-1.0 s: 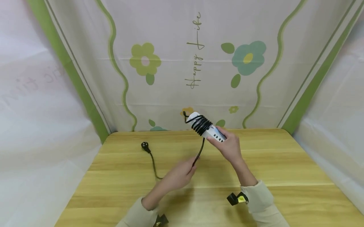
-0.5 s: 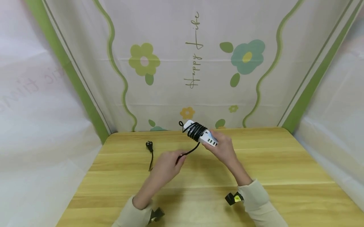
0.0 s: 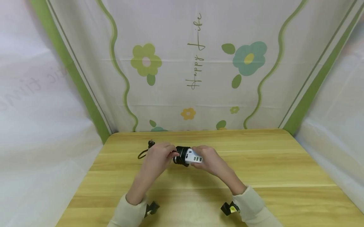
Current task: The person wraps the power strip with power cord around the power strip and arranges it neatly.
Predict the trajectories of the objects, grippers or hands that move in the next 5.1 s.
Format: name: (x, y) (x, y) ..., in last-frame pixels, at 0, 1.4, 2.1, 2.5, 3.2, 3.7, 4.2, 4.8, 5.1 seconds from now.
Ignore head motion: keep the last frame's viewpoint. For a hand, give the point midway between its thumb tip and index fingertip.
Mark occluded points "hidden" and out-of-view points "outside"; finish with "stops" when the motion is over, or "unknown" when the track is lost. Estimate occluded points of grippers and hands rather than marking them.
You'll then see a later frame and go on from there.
white power strip with black cord: (185, 156) (194, 150) (217, 123) (209, 126) (192, 138) (186, 149) (178, 173) (182, 164) (192, 149)
left hand: (177, 156) (181, 155) (193, 161) (196, 166) (185, 158) (177, 155) (174, 156) (183, 155) (190, 160)
right hand: (192, 158) (199, 152) (223, 128) (214, 132) (199, 143) (192, 152) (185, 172) (190, 164) (199, 151)

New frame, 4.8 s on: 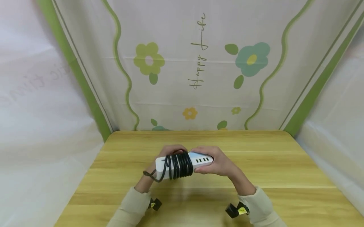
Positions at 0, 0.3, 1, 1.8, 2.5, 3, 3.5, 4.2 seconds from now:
white power strip with black cord: (184, 163) (194, 148) (202, 134) (198, 140) (184, 158) (180, 164) (185, 163) hidden
left hand: (185, 154) (192, 159) (200, 166) (191, 158) (182, 146) (184, 148) (192, 149) unknown
right hand: (192, 164) (201, 150) (208, 138) (204, 143) (188, 159) (187, 166) (192, 165) unknown

